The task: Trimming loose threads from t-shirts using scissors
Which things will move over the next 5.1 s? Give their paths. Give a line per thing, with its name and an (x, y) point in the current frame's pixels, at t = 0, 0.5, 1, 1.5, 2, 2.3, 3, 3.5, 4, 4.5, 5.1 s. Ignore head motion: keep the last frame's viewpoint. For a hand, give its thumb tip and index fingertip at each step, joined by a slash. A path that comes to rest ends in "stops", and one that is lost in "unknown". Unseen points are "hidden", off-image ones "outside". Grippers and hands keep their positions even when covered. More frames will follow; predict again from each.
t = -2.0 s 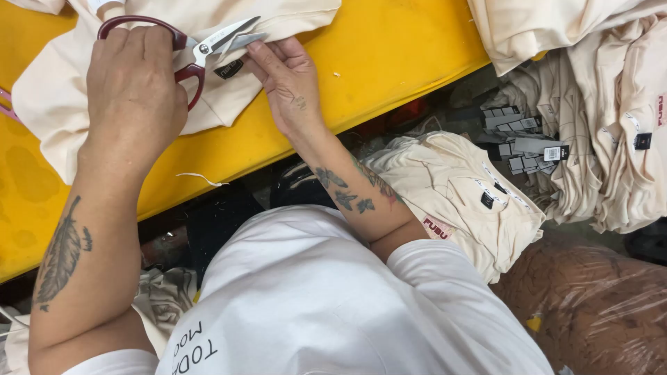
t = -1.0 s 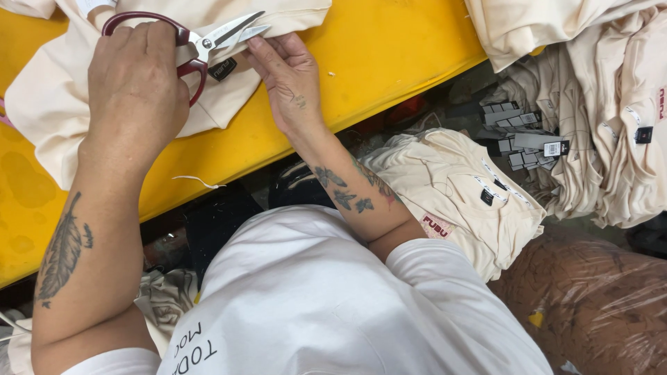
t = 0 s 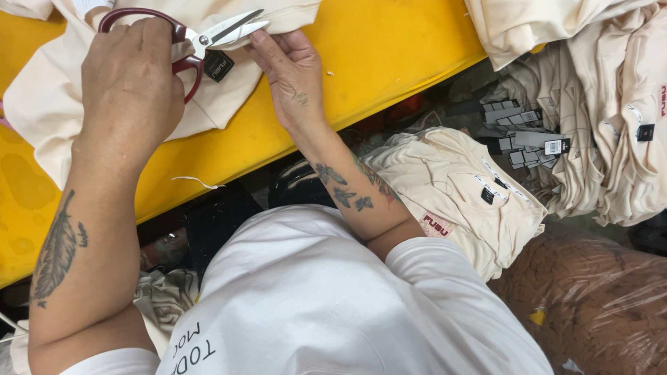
red-handled scissors: (194, 43) (173, 43) (189, 45) (188, 34) (192, 36) (179, 54) (176, 56) (173, 58) (173, 55) (162, 42) (161, 49)
cream t-shirt: (169, 68) (167, 67) (167, 67) (165, 69) (155, 71) (155, 71) (153, 72) (156, 71) (156, 71) (155, 71) (148, 72)
left hand: (160, 76)/(164, 47) (145, 80)/(141, 44) (151, 77)/(154, 55) (180, 64)/(170, 36) (181, 71)/(173, 46) (159, 92)/(159, 48) (149, 92)/(152, 58) (146, 94)/(144, 67) (142, 94)/(147, 57) (152, 82)/(142, 59) (158, 85)/(146, 55)
right hand: (258, 37)/(260, 18) (258, 35)/(259, 15) (257, 37)/(259, 15) (248, 41)/(255, 21) (244, 44)/(247, 24) (245, 46)/(246, 29) (243, 47)/(243, 28) (241, 48)/(242, 27) (240, 49)/(242, 29) (232, 51)/(233, 32) (239, 42)/(230, 18)

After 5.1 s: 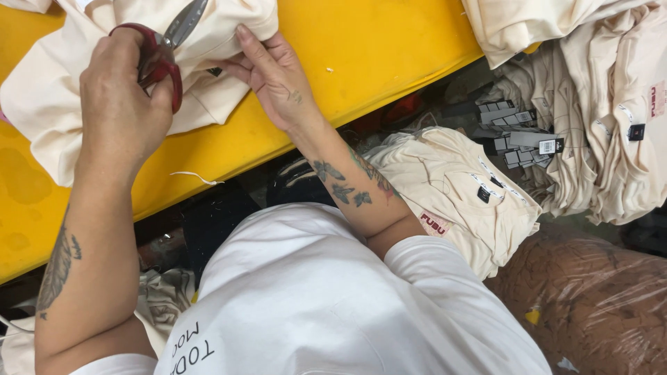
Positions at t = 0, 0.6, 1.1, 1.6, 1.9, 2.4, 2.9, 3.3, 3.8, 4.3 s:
red-handled scissors: (164, 46) (165, 77) (166, 73) (166, 69) (165, 69) (150, 57) (183, 67) (215, 139) (245, 179) (170, 245)
cream t-shirt: (151, 68) (149, 71) (146, 70) (147, 70) (145, 69) (142, 66) (131, 69) (127, 75) (124, 83) (108, 98)
left hand: (161, 81)/(149, 51) (148, 111)/(140, 71) (143, 109)/(138, 69) (138, 106)/(136, 72) (134, 104)/(131, 79) (135, 96)/(127, 73) (201, 90)/(182, 67) (197, 155)/(198, 140) (232, 196)/(226, 185) (154, 263)/(154, 246)
right hand: (242, 39)/(233, 15) (229, 59)/(228, 37) (231, 60)/(227, 36) (230, 58)/(226, 34) (227, 56)/(223, 31) (234, 46)/(231, 20) (233, 54)/(227, 19) (236, 27)/(208, 27) (193, 81)/(184, 59) (177, 16)/(157, 11)

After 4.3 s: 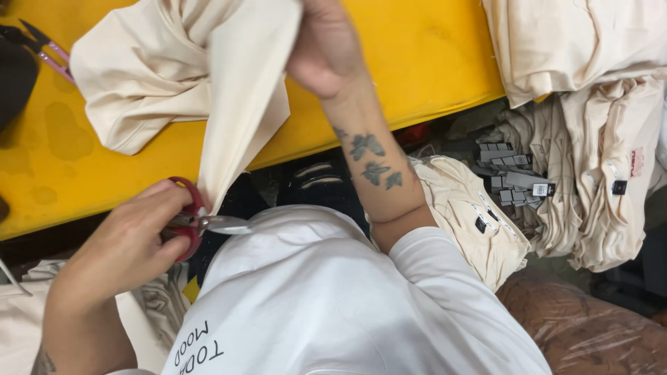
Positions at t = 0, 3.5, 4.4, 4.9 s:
red-handled scissors: (196, 222) (88, 84) stops
cream t-shirt: (193, 68) outside outside outside
right hand: (275, 8)/(256, 1) (315, 9)/outside (312, 15)/outside (314, 17)/(327, 3)

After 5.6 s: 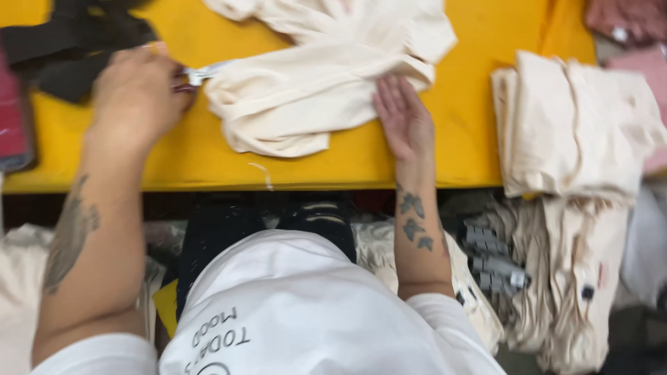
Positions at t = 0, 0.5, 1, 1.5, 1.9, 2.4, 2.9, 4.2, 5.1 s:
red-handled scissors: (185, 77) (232, 76) (207, 119) (241, 88) (293, 100) (296, 98) (293, 96) (311, 90) (322, 90)
cream t-shirt: (344, 57) (347, 69) (330, 70) (329, 73) (338, 69) (333, 72) (334, 70) (340, 68) (341, 68)
left hand: (182, 87)/(165, 76) (245, 97)/(214, 71) (198, 128)/(198, 108) (242, 110)/(230, 84) (270, 114)/(284, 90) (265, 111)/(279, 92) (260, 106)/(264, 93) (284, 102)/(287, 84) (292, 99)/(293, 87)
right hand: (404, 87)/(399, 79) (421, 53)/(402, 58) (366, 91)/(365, 88) (342, 110)/(348, 96) (342, 109)/(345, 100) (339, 112)/(344, 100) (343, 111)/(346, 103) (369, 104)/(376, 91) (377, 103)/(382, 92)

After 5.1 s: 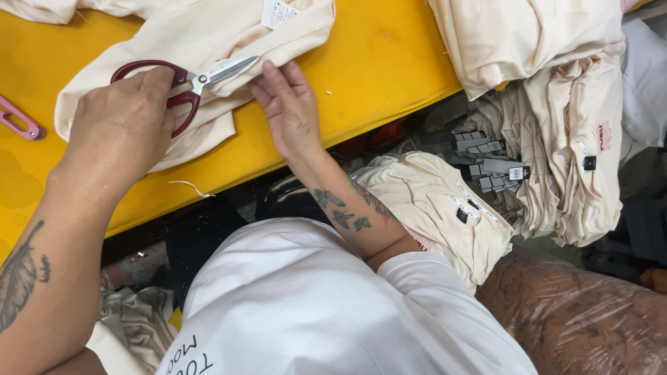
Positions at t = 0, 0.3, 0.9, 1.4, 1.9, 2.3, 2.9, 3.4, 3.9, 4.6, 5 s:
red-handled scissors: (194, 82) (197, 77) (200, 80) (197, 78) (214, 74) (213, 75) (192, 137) (39, 115) (14, 134) stops
cream t-shirt: (198, 47) (200, 47) (200, 48) (202, 48) (194, 47) (196, 46) (177, 72) (203, 91) (239, 105) (173, 34) (127, 39)
left hand: (167, 106)/(162, 91) (170, 108)/(172, 79) (170, 108)/(174, 85) (170, 115)/(173, 80) (182, 111)/(194, 69) (180, 109)/(185, 77) (186, 160)/(175, 130) (56, 142)/(44, 129) (162, 171)/(161, 130) (157, 195)/(150, 167) (137, 148)/(85, 111)
right hand: (264, 72)/(266, 54) (262, 74)/(267, 56) (259, 75)/(261, 63) (301, 51)/(305, 30) (274, 71)/(275, 52) (268, 74)/(268, 55) (274, 72)/(256, 60) (347, 103)/(345, 98) (436, 197)/(425, 194) (105, 84)/(110, 78) (185, 157)/(185, 133)

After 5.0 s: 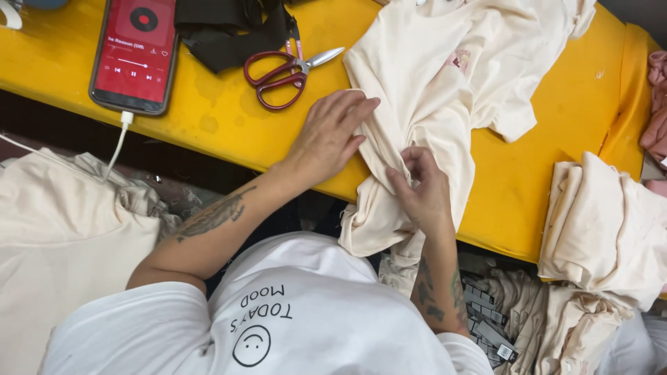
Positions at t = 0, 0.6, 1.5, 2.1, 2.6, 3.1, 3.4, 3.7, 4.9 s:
red-handled scissors: (295, 71) (295, 71) (295, 71) (295, 71) (295, 71) (295, 71) (295, 71) (310, 64) (325, 123)
cream t-shirt: (443, 94) (445, 101) (448, 99) (426, 88) (426, 94) (444, 102) (442, 117) (446, 127) (435, 133)
left hand: (362, 138)/(377, 102) (349, 120)/(350, 111) (363, 132)/(379, 113) (355, 105)/(359, 89) (327, 98)/(333, 85) (323, 106)/(328, 94) (317, 104)/(322, 93) (324, 89)/(328, 81) (310, 143)/(331, 111)
right hand: (390, 167)/(403, 155) (432, 165)/(442, 167) (398, 197)/(413, 196) (392, 190)/(397, 187) (447, 155)/(427, 133) (453, 131)/(444, 107) (442, 140)/(439, 123) (416, 146)/(414, 127) (386, 126)/(388, 114)

